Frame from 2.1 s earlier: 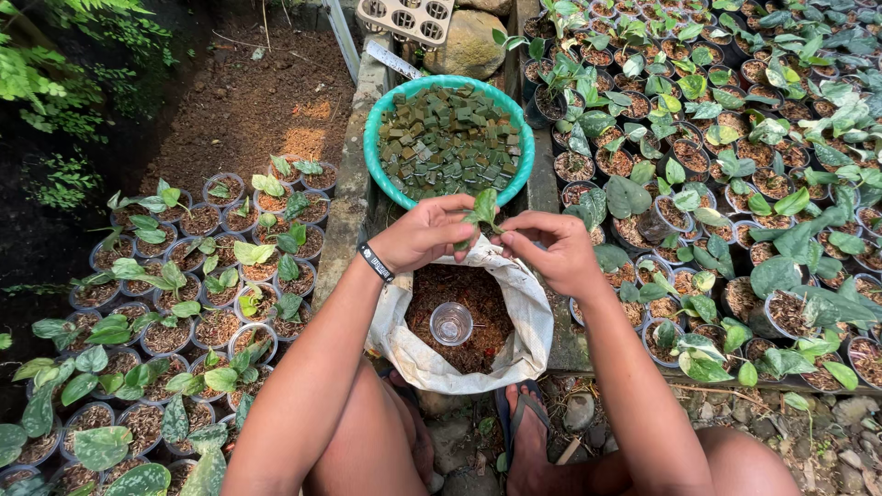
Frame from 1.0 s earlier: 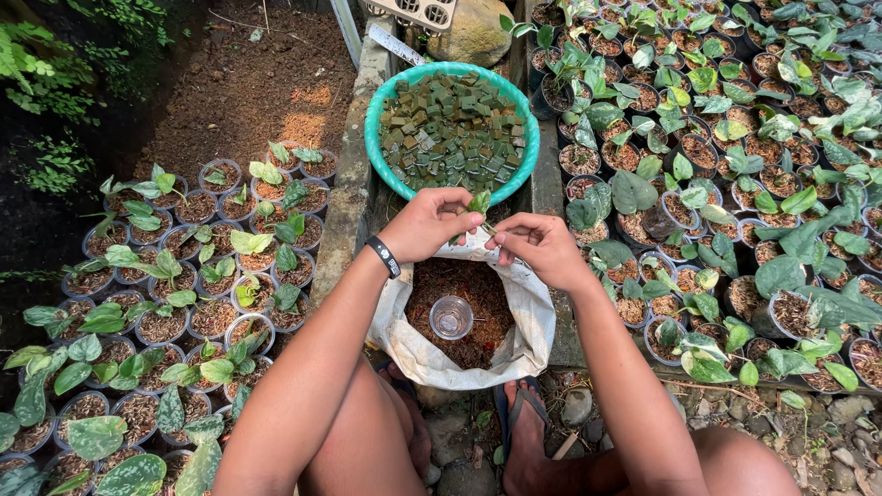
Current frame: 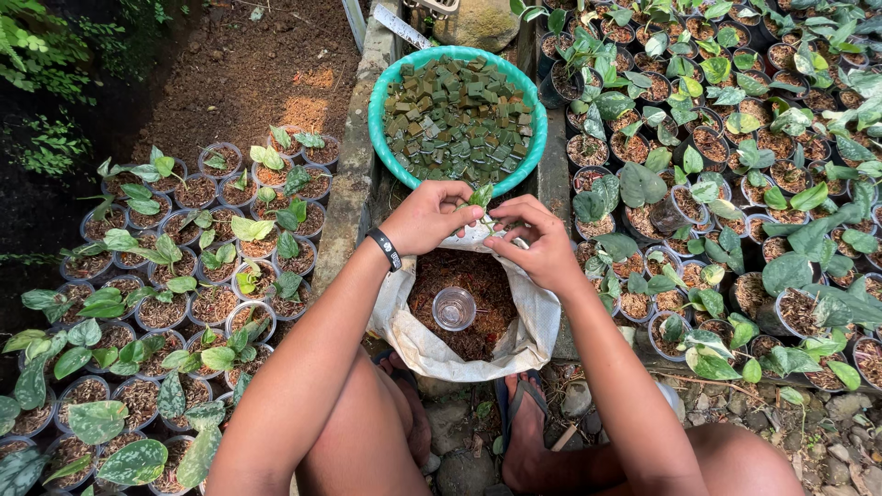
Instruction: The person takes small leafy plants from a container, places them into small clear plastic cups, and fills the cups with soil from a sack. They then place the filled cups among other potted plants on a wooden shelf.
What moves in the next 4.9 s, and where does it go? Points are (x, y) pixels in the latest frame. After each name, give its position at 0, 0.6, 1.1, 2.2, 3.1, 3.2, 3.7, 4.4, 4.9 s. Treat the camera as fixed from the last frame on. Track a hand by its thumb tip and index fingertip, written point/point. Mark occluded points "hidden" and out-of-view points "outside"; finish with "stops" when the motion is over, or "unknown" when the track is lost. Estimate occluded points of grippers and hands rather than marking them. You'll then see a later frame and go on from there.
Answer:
small leafy plant cutting: (481, 201) (479, 198) (469, 212) (467, 207) (467, 218) (469, 217) (476, 216) (449, 211) (476, 208)
left hand: (481, 213)/(471, 218) (481, 210)/(472, 212) (484, 228)/(469, 214) (476, 227)/(471, 217) (468, 237)/(464, 215) (469, 236)/(465, 217) (473, 231)/(471, 214) (448, 228)/(446, 210) (470, 226)/(470, 203)
right hand: (489, 244)/(491, 217) (492, 235)/(488, 224) (487, 239)/(482, 232) (488, 241)/(484, 236) (479, 307)/(473, 301) (461, 304)/(456, 292) (432, 325)/(428, 291) (451, 265)/(450, 257) (468, 320)/(462, 312)

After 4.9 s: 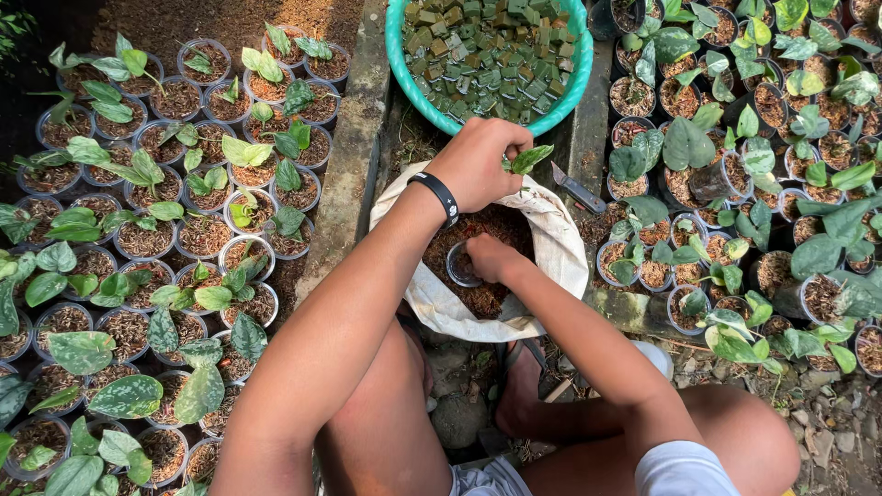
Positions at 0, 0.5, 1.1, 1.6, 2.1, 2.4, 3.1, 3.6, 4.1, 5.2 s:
small leafy plant cutting: (526, 160) (525, 162) (526, 159) (522, 163) (527, 162) (526, 161) (529, 162) (527, 170) (476, 258) (479, 248)
left hand: (515, 181)/(521, 153) (516, 185)/(518, 157) (517, 181)/(517, 156) (514, 185)/(510, 159) (517, 184)/(513, 158) (517, 185)/(516, 159) (519, 187)/(519, 161) (517, 196)/(516, 171) (467, 272)/(472, 262) (464, 254)/(475, 246)
right hand: (475, 270)/(469, 259) (515, 289)/(507, 271) (480, 319)/(485, 290) (495, 321)/(494, 306) (491, 269)/(484, 257) (488, 270)/(478, 256) (493, 263)/(493, 249) (488, 270)/(489, 255) (516, 264)/(505, 251) (504, 252)/(511, 207)

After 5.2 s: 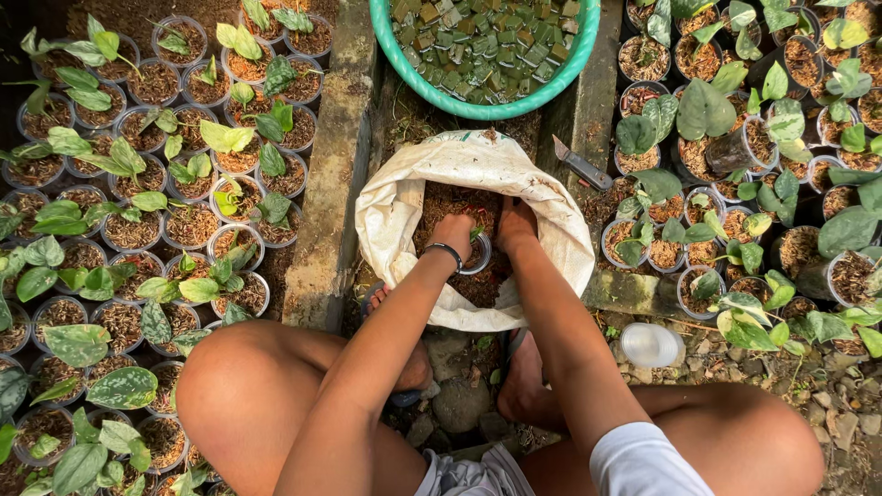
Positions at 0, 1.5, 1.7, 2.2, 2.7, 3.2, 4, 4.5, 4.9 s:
right hand: (503, 234)/(511, 185) (494, 245)/(496, 228) (500, 224)/(498, 215) (475, 271)/(493, 239) (477, 278)/(492, 244) (485, 288)/(470, 266) (487, 279)/(487, 268) (485, 299)/(456, 268) (491, 284)/(478, 244)

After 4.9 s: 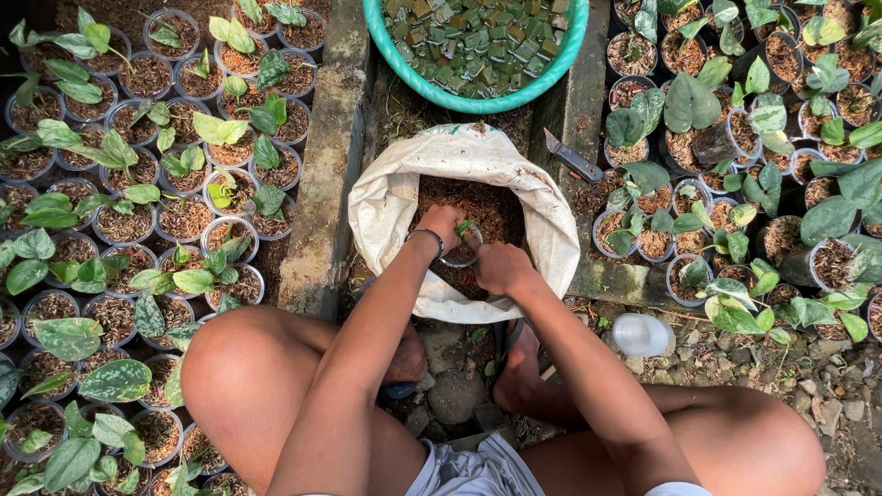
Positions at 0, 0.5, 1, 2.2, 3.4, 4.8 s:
right hand: (483, 272)/(471, 234) (476, 270)/(467, 242) (485, 275)/(471, 234) (473, 275)/(459, 264) (486, 280)/(487, 243) (478, 220)/(462, 198)

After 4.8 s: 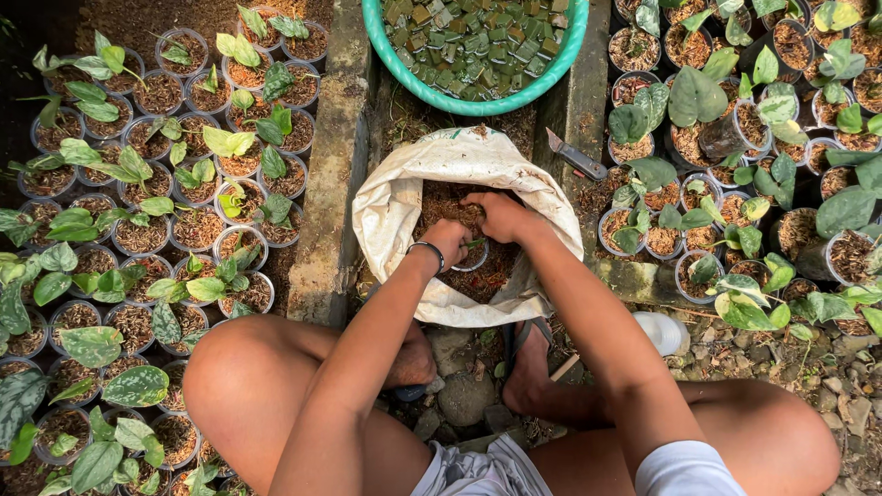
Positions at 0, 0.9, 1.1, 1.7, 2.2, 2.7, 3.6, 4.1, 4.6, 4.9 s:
left hand: (462, 249)/(468, 244) (464, 251)/(469, 245) (462, 249)/(468, 244) (464, 225)/(455, 217) (456, 233)/(446, 214) (440, 242)/(445, 228) (462, 234)/(456, 226) (462, 232)/(458, 226) (460, 237)/(453, 228) (447, 237)/(448, 224)
right hand: (480, 222)/(463, 201) (471, 232)/(460, 230) (486, 231)/(484, 222) (477, 225)/(480, 227) (479, 226)/(480, 223) (491, 238)/(483, 234) (478, 247)/(487, 248) (474, 232)/(483, 250) (481, 245)/(481, 243) (481, 256)/(482, 245)

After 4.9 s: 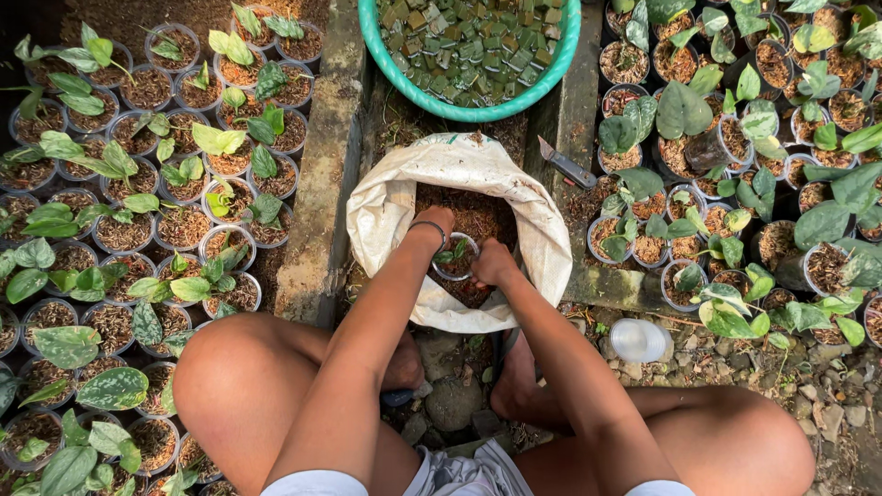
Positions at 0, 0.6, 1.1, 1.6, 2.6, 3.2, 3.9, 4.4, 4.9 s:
small leafy plant cutting: (453, 252) (456, 255) (461, 252) (476, 245) outside outside outside stops
small clear plastic cup: (455, 258) (461, 260) (464, 258) (480, 254) outside outside outside stops
white sack of soil: (459, 233) (459, 233) (459, 233) (459, 233) (459, 233) (459, 233) (459, 233) (459, 233) (435, 194)
left hand: (443, 246)/(443, 233) (432, 258)/(437, 251) (451, 243)/(454, 240) (476, 218)/(454, 228) (341, 206)/(343, 172) (339, 209)/(338, 178) (329, 209)/(328, 180) (314, 81)/(301, 85) (388, 109)/(333, 64)
right hand: (475, 266)/(476, 255) (453, 274)/(473, 267) (469, 265)/(484, 247) (512, 242)/(502, 237) outside outside outside (492, 20)/outside (502, 185)/(530, 145)

